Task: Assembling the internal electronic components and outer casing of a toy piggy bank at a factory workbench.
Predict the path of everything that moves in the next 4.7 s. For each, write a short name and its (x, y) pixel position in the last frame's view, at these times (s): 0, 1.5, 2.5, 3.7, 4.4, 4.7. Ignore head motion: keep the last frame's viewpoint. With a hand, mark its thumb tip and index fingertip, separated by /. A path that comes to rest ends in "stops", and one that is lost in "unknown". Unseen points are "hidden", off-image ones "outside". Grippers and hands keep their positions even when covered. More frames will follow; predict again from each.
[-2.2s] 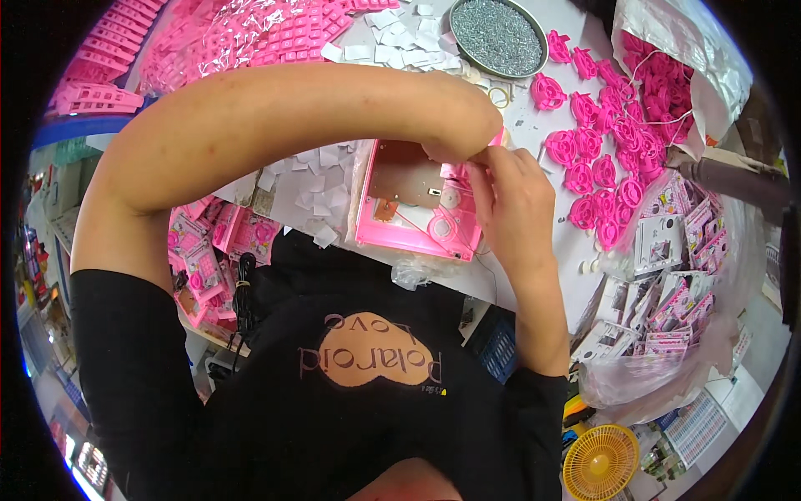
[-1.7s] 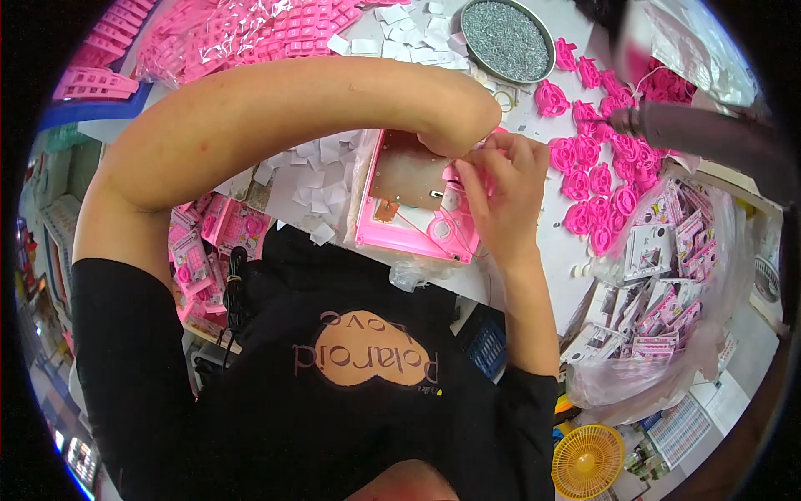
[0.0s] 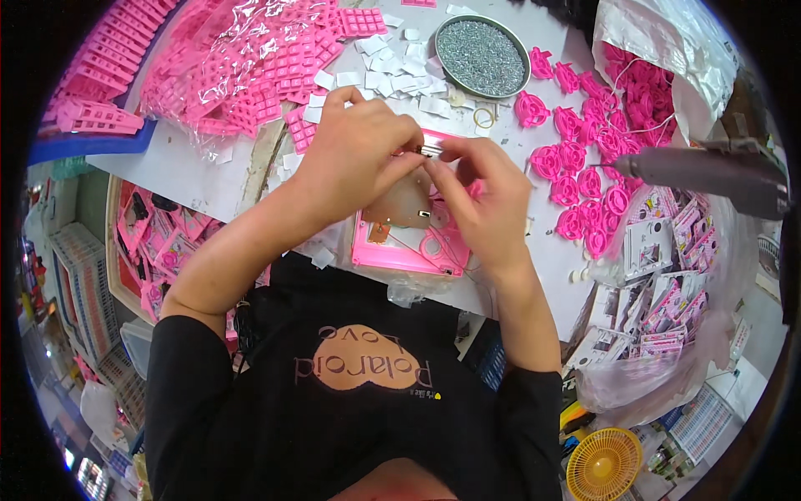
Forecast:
black motor mechanism: hidden hidden (441, 197) (428, 196) (413, 201) (409, 198)
left hand: (414, 151)/(409, 142) (404, 178)/(402, 172) (385, 160)/(385, 151) (396, 174)/(397, 166) (407, 177)/(403, 170) (407, 173)/(402, 166)
right hand: (432, 167)/(445, 156) outside (442, 215)/(462, 152) (441, 214)/(437, 173) (442, 221)/(427, 186) (439, 227)/(428, 184)

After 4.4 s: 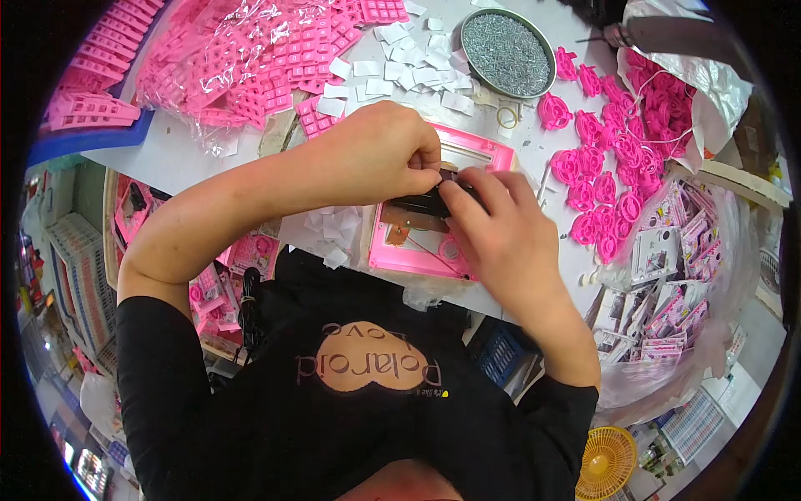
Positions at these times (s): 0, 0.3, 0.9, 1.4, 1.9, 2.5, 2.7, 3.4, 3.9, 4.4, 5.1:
black motor mechanism: (432, 200) (427, 198) (436, 194) (436, 194) (448, 197) (445, 198) (442, 198) (441, 199) (449, 197) (456, 173) (452, 169)
gray electric screwdriver: (676, 34) (676, 34) (725, 230) (698, 162) (675, 315) (633, 261) (616, 255) (572, 312) (692, 173) stops
left hand: (428, 177)/(423, 168) (429, 173)/(422, 165) (521, 72)/(513, 62) (530, 60)/(525, 54) (443, 208)/(445, 203) (416, 217)/(420, 173) (418, 222)/(426, 177) (420, 221)/(427, 182) (425, 224)/(421, 188) (415, 201)/(418, 149) (411, 191)/(432, 150)
right hand: (462, 224)/(450, 188) (458, 230)/(450, 186) (732, 213)/(735, 175) (668, 140)/(671, 95) (607, 329)/(642, 256) (536, 237)/(573, 188) (496, 232)/(541, 190) (443, 253)/(491, 219) (465, 237)/(522, 91) (499, 154)/(500, 134) (470, 195)/(486, 138)

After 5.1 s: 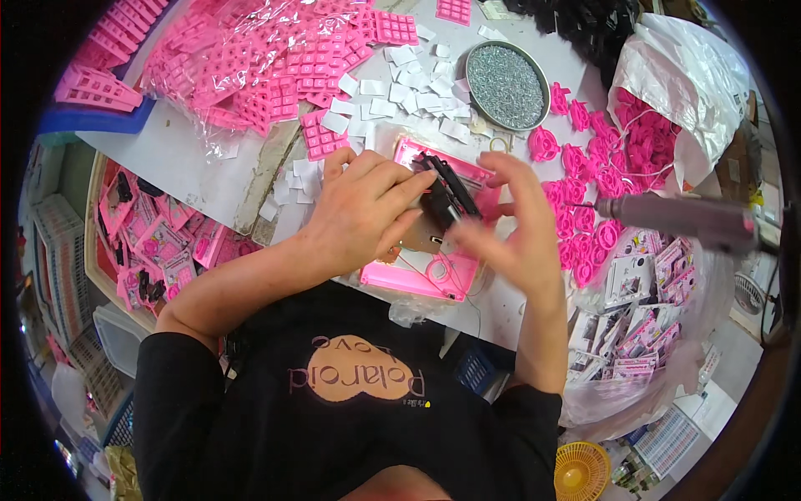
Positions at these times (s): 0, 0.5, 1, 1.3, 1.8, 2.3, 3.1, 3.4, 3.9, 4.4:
pink panel with brown circuit board: (429, 225) (429, 225) (429, 225) (429, 225) (429, 225) (429, 225) (429, 225) (429, 225) (222, 233) hidden
black motor mechanism: (446, 194) (453, 172) (447, 177) (452, 176) (476, 185) (476, 185) (476, 185) (476, 185) (199, 171) hidden
gray electric screwdriver: (686, 219) (686, 219) (686, 219) (686, 219) (708, 192) (676, 259) (635, 210) (605, 200) (684, 196) (684, 196)
round dark pink knob: (542, 144) (542, 144) (542, 144) (542, 144) (542, 144) (542, 144) (542, 144) (542, 144) (542, 144) (455, 250)
left hand: (404, 212)/(430, 174) (403, 213)/(427, 174) (401, 205)/(432, 168) (404, 185)/(413, 164) (495, 81)/(490, 82) (490, 172)/(489, 165) (448, 196)/(454, 172) (450, 197)/(457, 171) (174, 197)/(173, 154) (197, 247)/(194, 214)
right hand: (461, 220)/(481, 167) (484, 201)/(473, 166) (474, 204)/(476, 171) (494, 209)/(491, 166) (691, 167)/(692, 138) (654, 238)/(672, 169) (583, 167)/(600, 143) (512, 155)/(529, 148) (556, 144)/(557, 138) (475, 245)/(477, 234)

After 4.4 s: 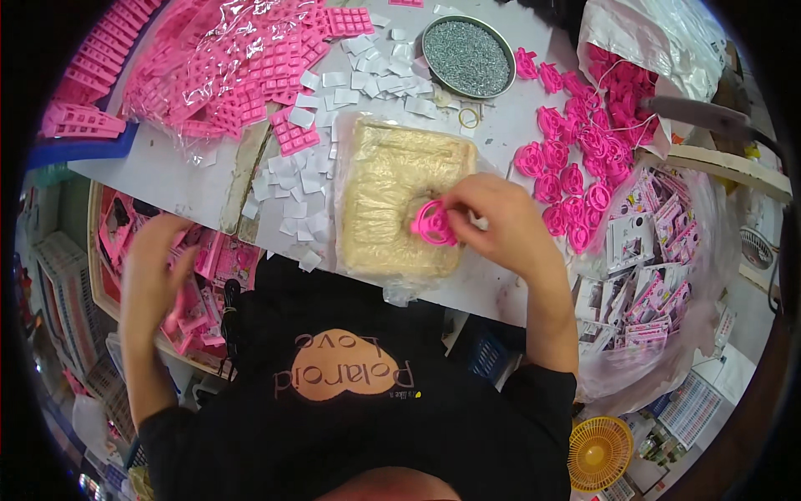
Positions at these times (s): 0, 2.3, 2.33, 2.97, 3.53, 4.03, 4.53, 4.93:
pink panel with keypad holes: hidden (372, 181) (374, 181) (412, 175) (446, 158) (430, 166) (406, 164) (398, 145)
Hello Kitty printed faceplate: hidden hidden hidden (569, 223) (380, 184) (384, 186) (382, 189) (386, 165)
left hand: (189, 255)/(182, 224) (316, 113)/(346, 105) (312, 116)/(341, 105) (353, 174)/(377, 152) (368, 166)/(313, 84) (391, 190)/(333, 81) (330, 100)/(335, 87) (289, 84)/(340, 88)
right hand: (456, 216)/(455, 204) (632, 232)/(646, 234) (626, 230)/(645, 234) (593, 273)/(600, 241) (423, 228)/(441, 162) (404, 249)/(426, 167) (411, 257)/(426, 163) (427, 276)/(437, 187)

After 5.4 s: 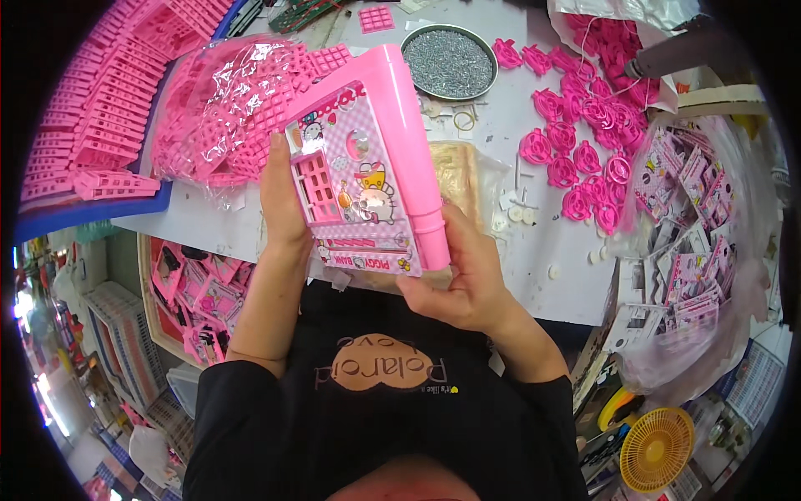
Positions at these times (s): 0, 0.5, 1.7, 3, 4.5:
pink panel with keypad holes: (378, 163) (374, 166) (404, 147) (417, 211) (417, 206)
Hello Kitty printed faceplate: (350, 183) (344, 187) (396, 162) hidden hidden
left hand: (272, 134)/(318, 119) (281, 138)/(326, 121) (310, 161)/(355, 164) (364, 269)/(374, 247) (426, 262)/(424, 253)
right hand: (398, 285)/(404, 199) (392, 284)/(395, 225) (439, 243)/(442, 194) (468, 254)/(467, 194) (456, 239)/(458, 232)

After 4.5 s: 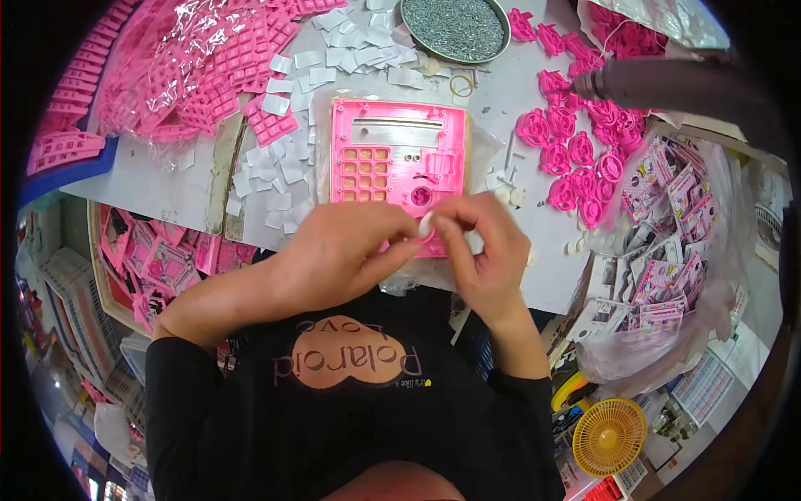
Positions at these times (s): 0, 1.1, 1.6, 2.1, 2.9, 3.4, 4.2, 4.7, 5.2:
gray electric screwdriver: (676, 85) (676, 85) (676, 85) (676, 85) (614, 296) (611, 302) (550, 212) (672, 197) (706, 169)
small white gear: (427, 225) (419, 198) stops
left hand: (404, 242)/(403, 232) (448, 25)/(440, 24) (454, 4)/(447, 3) (375, 198)/(359, 193) (408, 230)/(416, 219) (417, 232)/(415, 218) (409, 227)/(404, 220) (256, 124)/(250, 100) (258, 133)/(254, 107)
right hand: (439, 219)/(444, 211) (434, 192)/(443, 179) (432, 190)/(440, 177) (582, 113)/(628, 98) (555, 329)/(579, 249) (547, 334)/(574, 260) (449, 213)/(468, 175) (628, 174)/(635, 114) (669, 173)/(694, 137)

